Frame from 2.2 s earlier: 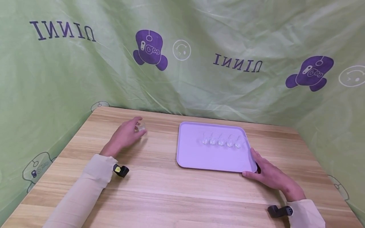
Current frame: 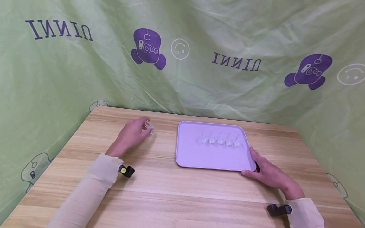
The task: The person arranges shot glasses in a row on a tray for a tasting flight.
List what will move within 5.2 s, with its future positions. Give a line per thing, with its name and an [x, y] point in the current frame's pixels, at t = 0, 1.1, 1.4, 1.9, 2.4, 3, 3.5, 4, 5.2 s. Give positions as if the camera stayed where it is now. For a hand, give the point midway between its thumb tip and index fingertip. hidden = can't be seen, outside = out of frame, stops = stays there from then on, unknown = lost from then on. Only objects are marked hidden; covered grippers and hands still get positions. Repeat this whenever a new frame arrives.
clear shot glass: [149, 127] [169, 130] [175, 129] [185, 133] [191, 135] [194, 136] stops
left hand: [151, 124] [172, 128] [177, 129] [186, 133] [193, 134] stops

